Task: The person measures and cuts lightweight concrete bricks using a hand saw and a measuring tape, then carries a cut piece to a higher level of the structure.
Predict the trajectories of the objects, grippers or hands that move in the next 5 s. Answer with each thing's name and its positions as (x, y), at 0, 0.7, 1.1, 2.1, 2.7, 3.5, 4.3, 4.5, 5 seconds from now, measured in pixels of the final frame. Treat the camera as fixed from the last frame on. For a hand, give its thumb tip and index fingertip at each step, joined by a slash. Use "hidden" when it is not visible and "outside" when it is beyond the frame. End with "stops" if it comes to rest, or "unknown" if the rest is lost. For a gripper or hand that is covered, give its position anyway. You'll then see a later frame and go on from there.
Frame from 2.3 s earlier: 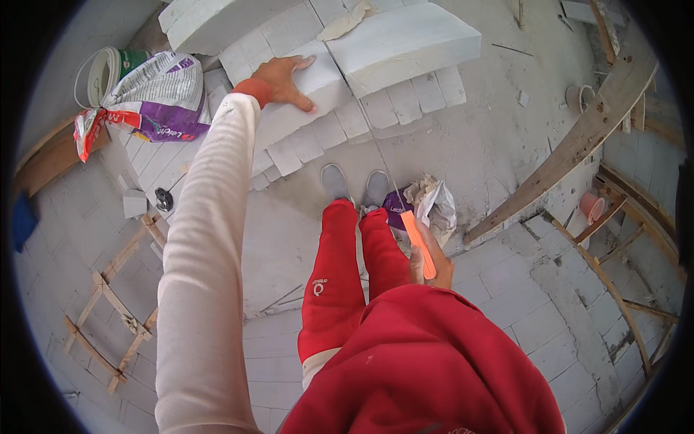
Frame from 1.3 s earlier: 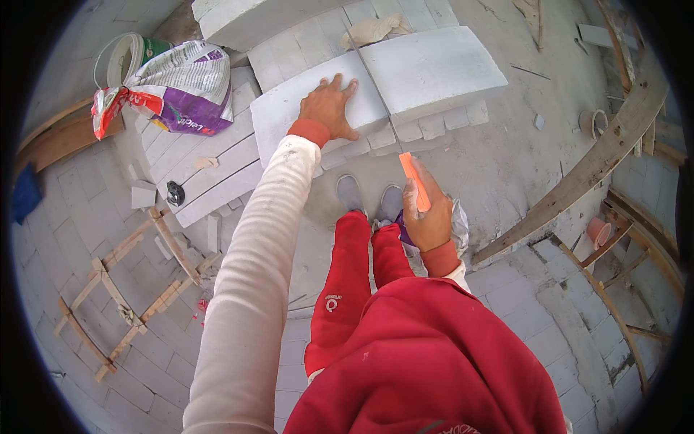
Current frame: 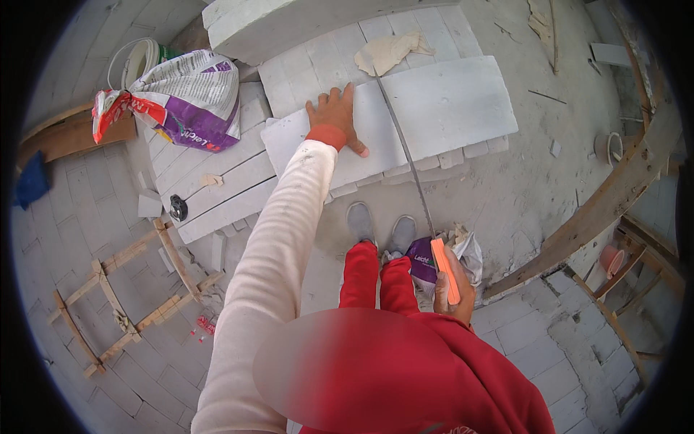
hand saw with orange handle: (419, 187) (418, 189) (417, 181) (422, 199) (406, 157) (410, 159) (462, 149) (444, 142) (451, 145)
left hand: (363, 152)/(350, 84) (360, 151)/(349, 87) (360, 149)/(349, 84) (360, 150)/(350, 85) (361, 151)/(349, 87) (358, 138)/(331, 83) (296, 164)/(297, 175) (297, 162)/(296, 176) (299, 169)/(290, 185)
right hand: (435, 248)/(444, 222) (434, 255)/(442, 231) (430, 234)/(437, 209) (439, 266)/(445, 244) (426, 239)/(434, 215) (428, 219)/(435, 197) (469, 280)/(483, 238) (450, 255)/(463, 221) (471, 254)/(479, 220)

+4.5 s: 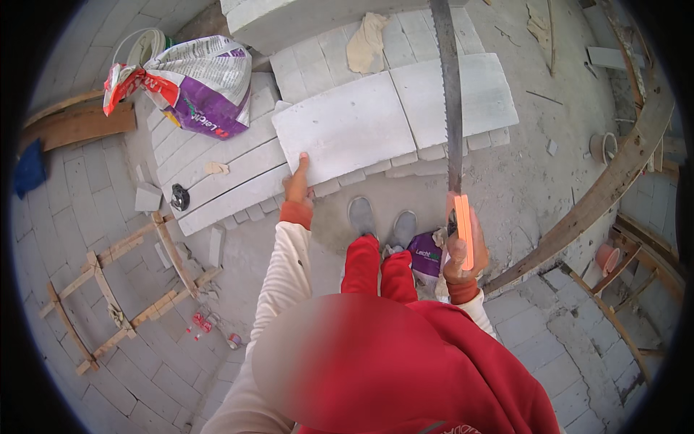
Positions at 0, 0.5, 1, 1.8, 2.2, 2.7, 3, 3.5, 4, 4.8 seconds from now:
hand saw with orange handle: (454, 130) (462, 132) (470, 125) (455, 135) (461, 145) (467, 145) (464, 144) (451, 91) (441, 96) (441, 96)
white concrete brick piece: (345, 128) (345, 128) (345, 124) (347, 124) (348, 127) (339, 148) (337, 147) (333, 142) (335, 289) hidden
left hand: (304, 151)/(300, 167) (306, 159)/(294, 176) (320, 143)/(269, 118) (324, 144)/(279, 133) (352, 142)/(322, 93) (290, 176)/(259, 183) (297, 177)/(305, 185) (309, 190)/(302, 177) (299, 348)/(280, 310) (256, 284)/(281, 240)
right hand: (462, 236)/(472, 205) (483, 234)/(487, 204) (490, 237)/(479, 202) (475, 223)/(473, 205) (476, 226)/(478, 211) (483, 221)/(480, 206) (481, 221)/(480, 208) (438, 180)/(460, 147) (420, 263)/(422, 236) unknown

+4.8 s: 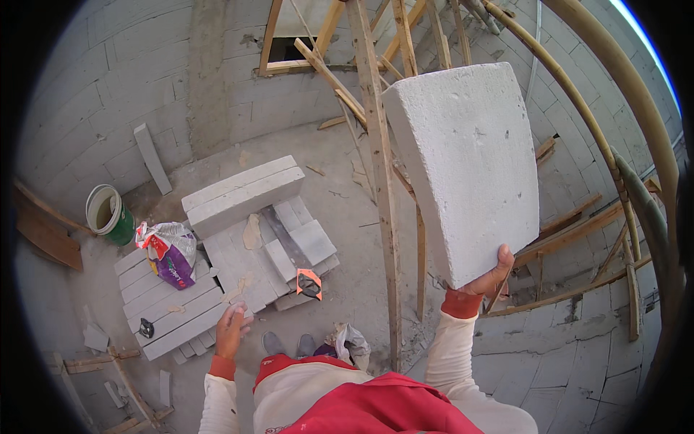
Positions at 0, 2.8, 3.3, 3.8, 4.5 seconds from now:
hand saw with orange handle: (293, 252) (293, 252) (296, 247) (292, 255) (346, 260)
left hand: (237, 309)/(240, 303) (234, 356)/(235, 355) (251, 370)/(248, 372) (277, 293)/(268, 285) (270, 247)/(266, 246)
right hand: (504, 248)/(497, 220) (462, 212)/(458, 201) (316, 304)/(318, 289) (321, 303)/(320, 294) (339, 307)/(340, 312)

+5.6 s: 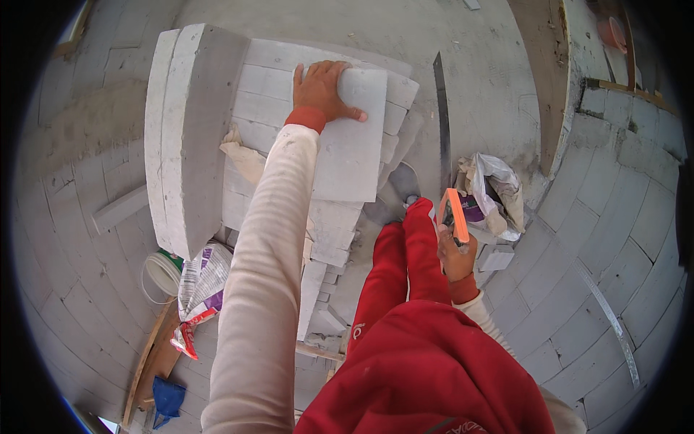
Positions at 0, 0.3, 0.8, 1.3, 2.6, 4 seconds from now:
hand saw with orange handle: (446, 157) (444, 167) (432, 182) (430, 199) (438, 191) (382, 207)
white concrete brick piece: (342, 136) (305, 152) (293, 212) (294, 216) (292, 221) (278, 239)
left hand: (362, 117)/(346, 65) (307, 127)/(266, 100) (260, 213)/(242, 236) (306, 223)/(276, 180) (291, 232)/(264, 193) (292, 238)/(273, 209)
right hand: (442, 226)/(446, 237) (440, 236)/(444, 245) (433, 247)/(437, 254) (449, 254)/(455, 253) (451, 262)/(457, 259) (443, 276)/(446, 270)

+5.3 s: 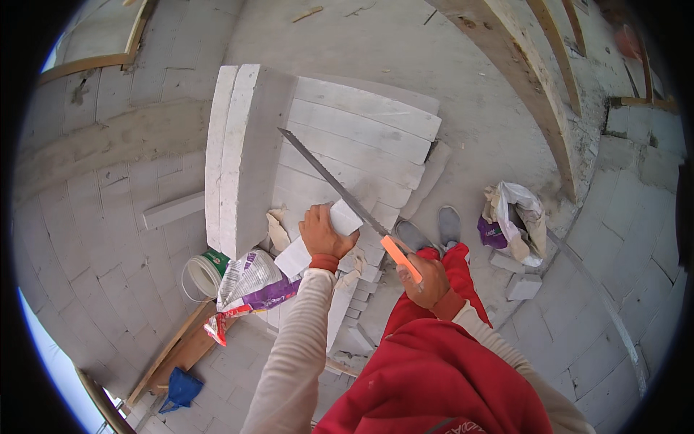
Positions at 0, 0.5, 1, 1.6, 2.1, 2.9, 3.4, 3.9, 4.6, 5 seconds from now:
hand saw with orange handle: (352, 203) (358, 195) (371, 210) (372, 190) (381, 207) (389, 211) (379, 152) (369, 154) stops
white concrete brick piece: (320, 237) (323, 234) (323, 236) (323, 230) (324, 234) (343, 243) (332, 254) (320, 336) (381, 347) (378, 340)
left hand: (354, 227)/(334, 206) (353, 228)/(333, 207) (352, 230)/(333, 207) (351, 230)/(332, 207) (350, 230)/(332, 208) (369, 242)/(347, 224) (363, 245)/(357, 218) (350, 346)/(315, 334) (389, 346)/(376, 337) (383, 335)/(371, 330)
right hand: (400, 272)/(412, 274) (394, 263)/(404, 264) (403, 267)/(411, 267) (405, 260)/(413, 260) (417, 268)/(424, 267) (421, 266)/(428, 265) (409, 217)/(414, 203) (431, 272)/(426, 257) (428, 319)/(423, 310) (412, 325)/(407, 315)

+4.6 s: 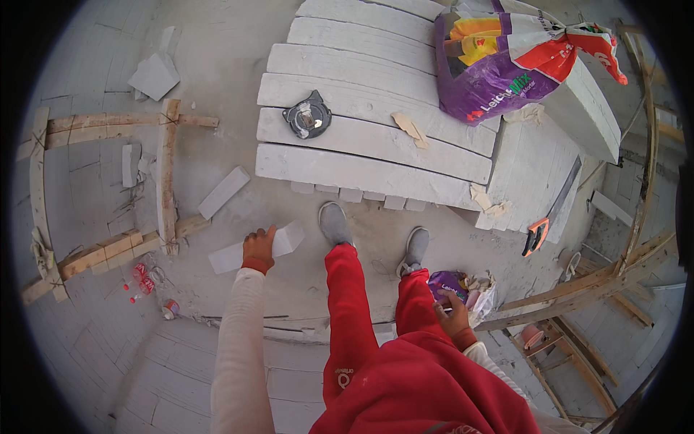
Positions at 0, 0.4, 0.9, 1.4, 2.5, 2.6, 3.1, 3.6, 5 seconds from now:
white concrete brick piece: (256, 247) (247, 230) stops
purple, white and red mortar bag: (507, 65) (507, 65) (507, 65) (507, 65) (535, 68) (559, 92) (404, 301) (288, 278) (333, 258)
left hand: (265, 258)/(270, 233) (260, 234)/(260, 211) (261, 192)/(251, 183) (316, 125)/(292, 116) (526, 57)/(517, 30) (536, 102)/(534, 85) (369, 334)/(356, 318) (320, 298)/(307, 289) (233, 164)/(231, 176)
right hand: (433, 303)/(439, 291) (425, 294)/(429, 280) (424, 273)/(427, 262) (462, 252)/(460, 245) (493, 272)/(484, 270) (499, 279)/(489, 277) (514, 269)/(503, 274) (496, 252)/(489, 258) (437, 207)/(426, 217)

